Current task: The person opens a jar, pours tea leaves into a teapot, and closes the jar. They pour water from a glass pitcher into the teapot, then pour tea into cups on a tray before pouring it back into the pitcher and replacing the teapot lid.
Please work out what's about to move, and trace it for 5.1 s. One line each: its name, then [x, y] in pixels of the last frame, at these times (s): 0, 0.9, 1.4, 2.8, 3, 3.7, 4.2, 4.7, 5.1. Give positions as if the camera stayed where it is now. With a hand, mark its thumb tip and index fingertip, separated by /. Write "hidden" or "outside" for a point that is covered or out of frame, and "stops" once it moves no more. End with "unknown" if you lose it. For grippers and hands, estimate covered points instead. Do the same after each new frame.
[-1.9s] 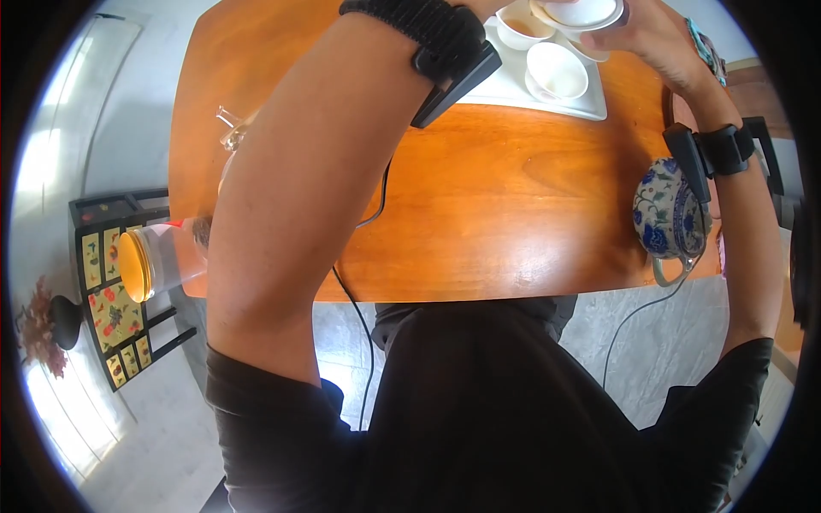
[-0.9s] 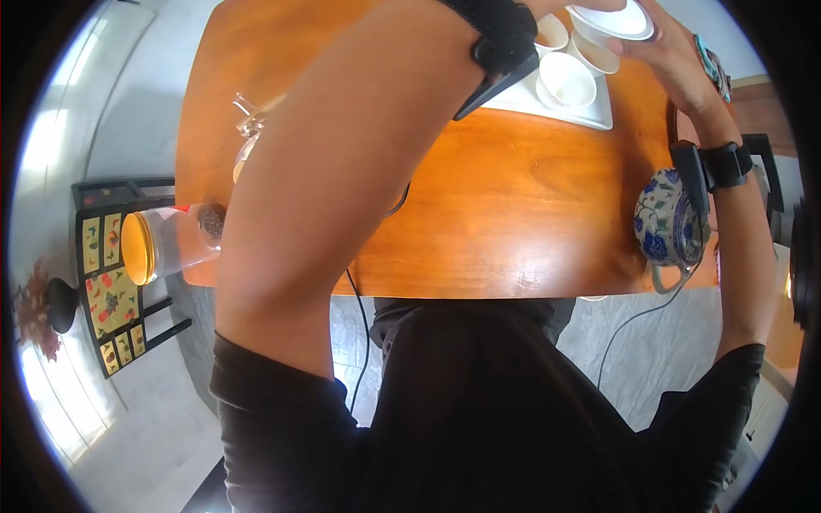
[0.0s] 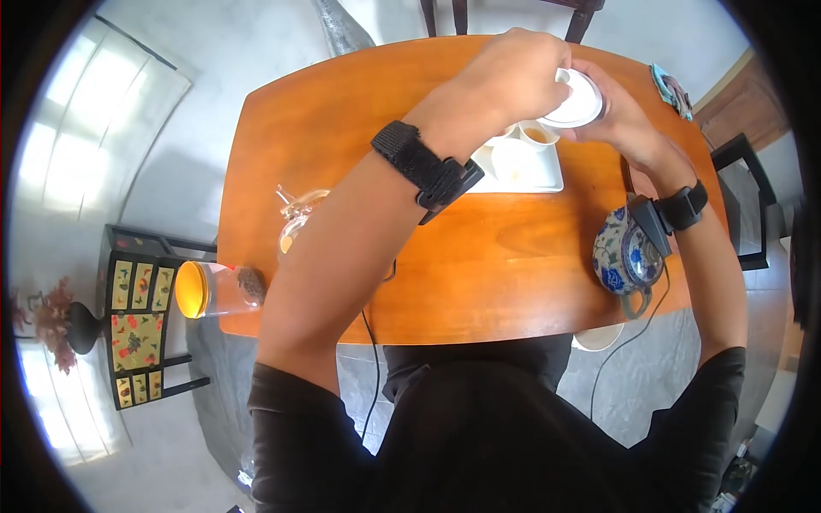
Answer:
white lidded gaiwan teapot: [572, 99] [551, 141] [545, 138] [536, 98] [536, 100] [532, 99] [539, 99] [564, 104] [564, 106]
left hand: [564, 86]/[562, 66] [538, 143]/[535, 120] [529, 141]/[528, 119] [522, 98]/[520, 81] [522, 99]/[521, 84] [516, 95]/[515, 85] [526, 93]/[524, 83] [552, 105]/[552, 91] [553, 108]/[551, 94]
right hand: [564, 132]/[555, 66] [562, 175]/[542, 110] [556, 175]/[535, 110] [543, 129]/[525, 76] [544, 132]/[524, 79] [539, 131]/[522, 78] [549, 132]/[527, 75] [575, 138]/[554, 85] [579, 141]/[552, 83]

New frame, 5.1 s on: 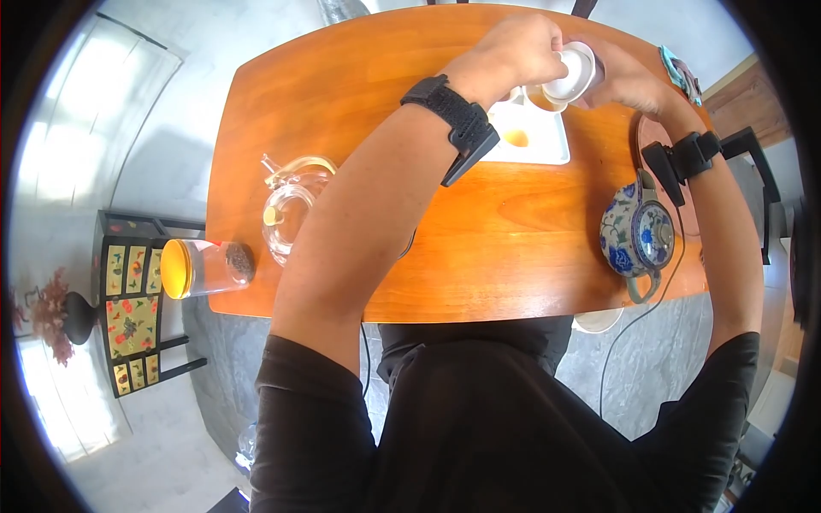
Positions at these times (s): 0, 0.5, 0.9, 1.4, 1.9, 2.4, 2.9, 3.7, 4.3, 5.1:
white lidded gaiwan teapot: [572, 72] [563, 86] [542, 101] [536, 101] [521, 92] [552, 77] [614, 185] [431, 243] [489, 194] [461, 115]
left hand: [561, 72]/[558, 58] [546, 75]/[540, 69] [525, 88]/[515, 77] [518, 93]/[506, 85] [509, 90]/[498, 84] [533, 72]/[527, 61] [598, 171]/[601, 126] [452, 264]/[408, 207] [495, 234]/[478, 139] [476, 148]/[438, 98]
right hand: [588, 109]/[559, 49] [583, 126]/[544, 57] [565, 138]/[531, 76] [560, 138]/[525, 82] [545, 122]/[523, 79] [562, 120]/[535, 49] [583, 230]/[604, 83] [426, 264]/[444, 206] [465, 226]/[501, 162] [532, 335]/[567, 278]

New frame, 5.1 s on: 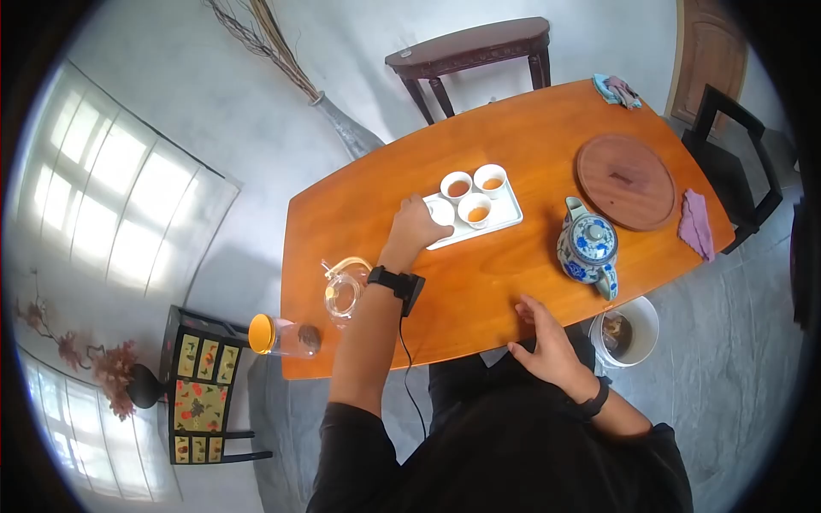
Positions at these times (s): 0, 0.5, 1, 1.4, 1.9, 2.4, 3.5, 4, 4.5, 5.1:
small white teacup: [475, 210] [475, 210] [477, 210] [479, 208] [398, 248] [346, 276] [504, 211] [490, 205] [482, 207] [483, 207]
glass pitcher lid: [340, 295] [340, 295] [342, 294] [343, 293] [321, 309] [338, 326] [334, 318] [327, 316] stops
left hand: [451, 231]/[423, 206] [453, 232]/[424, 205] [364, 270]/[333, 226] [337, 295]/[326, 282] [297, 310]/[306, 309] [311, 331]/[319, 326] [309, 322]/[316, 318] [303, 315]/[309, 313] stops
right hand: [515, 345]/[525, 295] [489, 266]/[504, 231] [470, 228]/[495, 197] [465, 216]/[492, 191] [387, 265]/[397, 227] [352, 291]/[333, 266] [489, 220]/[506, 196] [479, 221]/[495, 190] [480, 226]/[494, 188] [499, 199]/[486, 168]

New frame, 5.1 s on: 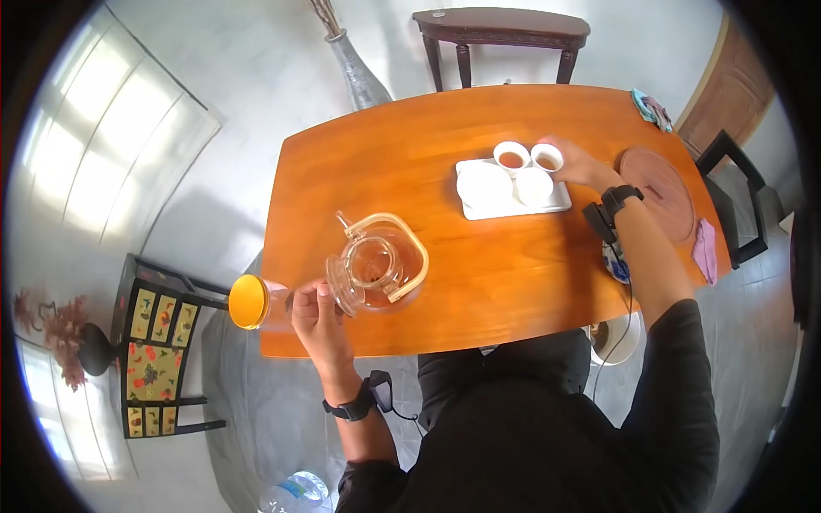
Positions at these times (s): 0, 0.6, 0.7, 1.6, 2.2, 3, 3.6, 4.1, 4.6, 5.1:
small white teacup: [546, 159] [451, 189] [407, 223] [385, 205] [548, 152] [546, 158] stops
small white teacup: [511, 158] [511, 158] [511, 158] [511, 158] [511, 158] [511, 158] [506, 154] [461, 145] [376, 243] [359, 261]
glass pitcher lid: [340, 285] [339, 286] [337, 291] [341, 300] [335, 305] [340, 306] [338, 307] [339, 309] [333, 322] [333, 325]
left hand: [321, 283]/[329, 281] [316, 288]/[326, 283] [314, 291]/[325, 287] [316, 303]/[325, 301] [313, 307]/[321, 302] [316, 306]/[326, 303] [313, 310]/[322, 307] [313, 313]/[325, 309] [310, 323]/[316, 320] [310, 323]/[316, 322]
right hand: [549, 181]/[539, 146] [461, 213]/[437, 172] [423, 243]/[391, 208] [399, 214]/[374, 178] [560, 167]/[545, 137] [524, 170]/[505, 130] [515, 167]/[502, 145] [466, 153]/[449, 127] [393, 253]/[371, 231] [375, 252]/[362, 245]

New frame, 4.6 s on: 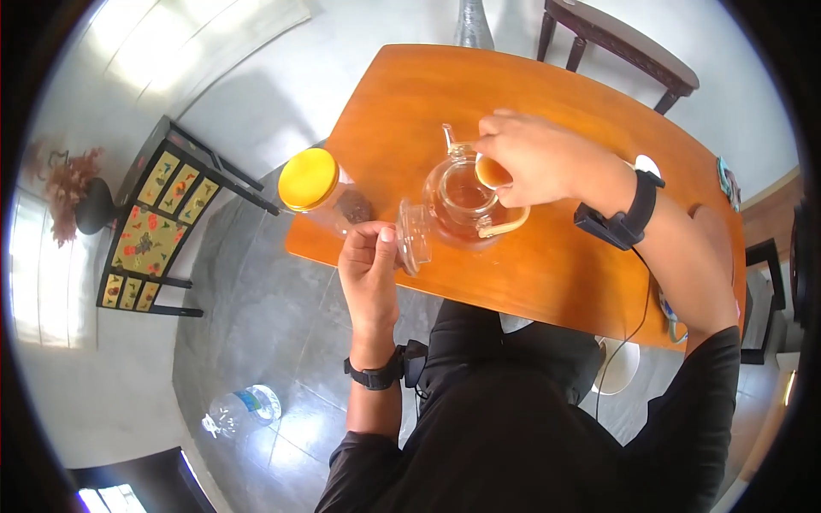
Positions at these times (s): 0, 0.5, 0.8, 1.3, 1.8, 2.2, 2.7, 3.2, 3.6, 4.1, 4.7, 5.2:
small white teacup: [494, 169] [465, 181] [483, 145] [621, 108] [627, 147] [622, 151] stops
glass pitcher with bamboo handle: [473, 199] [473, 199] [473, 199] [473, 199] [473, 199] [473, 199] [473, 199] [473, 199] [473, 199] [473, 193] [470, 173] [473, 175]
glass pitcher lid: [410, 236] [410, 239] [408, 238] [414, 232] [411, 229] [413, 226] [439, 198] [478, 182] [478, 185] [476, 183] [469, 159] [464, 162]
left hand: [386, 227]/[391, 226] [385, 227]/[390, 229] [385, 227]/[389, 229] [388, 226]/[398, 222] [386, 220]/[395, 219] [390, 219]/[398, 214] [421, 186]/[420, 185] [484, 170]/[477, 158] [487, 178]/[478, 166] [508, 238]/[458, 178] [485, 226]/[461, 145] [337, 238]/[271, 229]
right hand: [511, 187]/[492, 155] [489, 178]/[477, 165] [471, 190]/[466, 181] [622, 118]/[613, 84] [631, 158]/[623, 131] [626, 166]/[617, 139] [622, 164]/[614, 139] [676, 227]/[675, 190] [617, 376]/[625, 342] [578, 370]/[581, 347] [562, 362]/[562, 340] [562, 369]/[560, 354]

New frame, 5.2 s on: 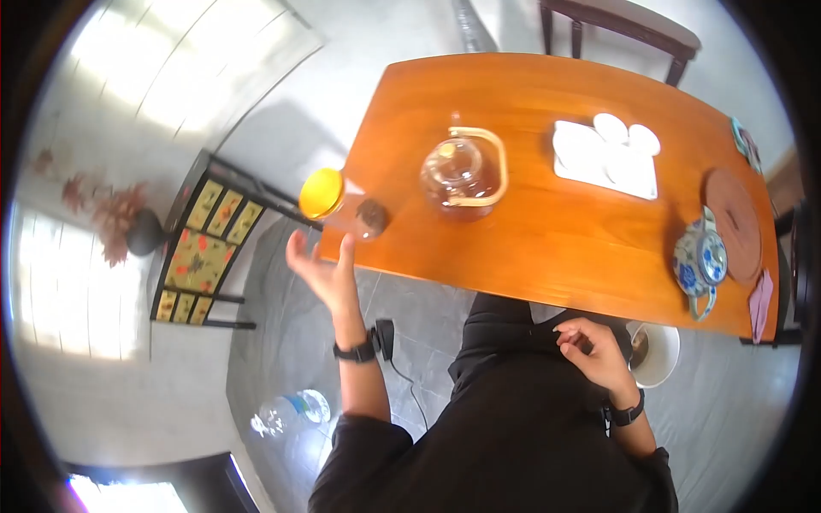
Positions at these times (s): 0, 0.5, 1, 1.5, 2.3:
clear jar of tea leaves: [353, 212] [358, 228] [563, 268] [567, 266] [575, 264]
yellow jar lid: [322, 194] [321, 212] [594, 256] [615, 242] [641, 275]
left hand: [351, 237]/[298, 233] [372, 225]/[321, 203] [596, 298]/[557, 225] [596, 275]/[572, 217] [591, 305]/[576, 225]
right hand: [565, 347]/[561, 332] [573, 347]/[571, 330] [572, 295]/[595, 228] [584, 265]/[591, 224] [623, 289]/[655, 249]

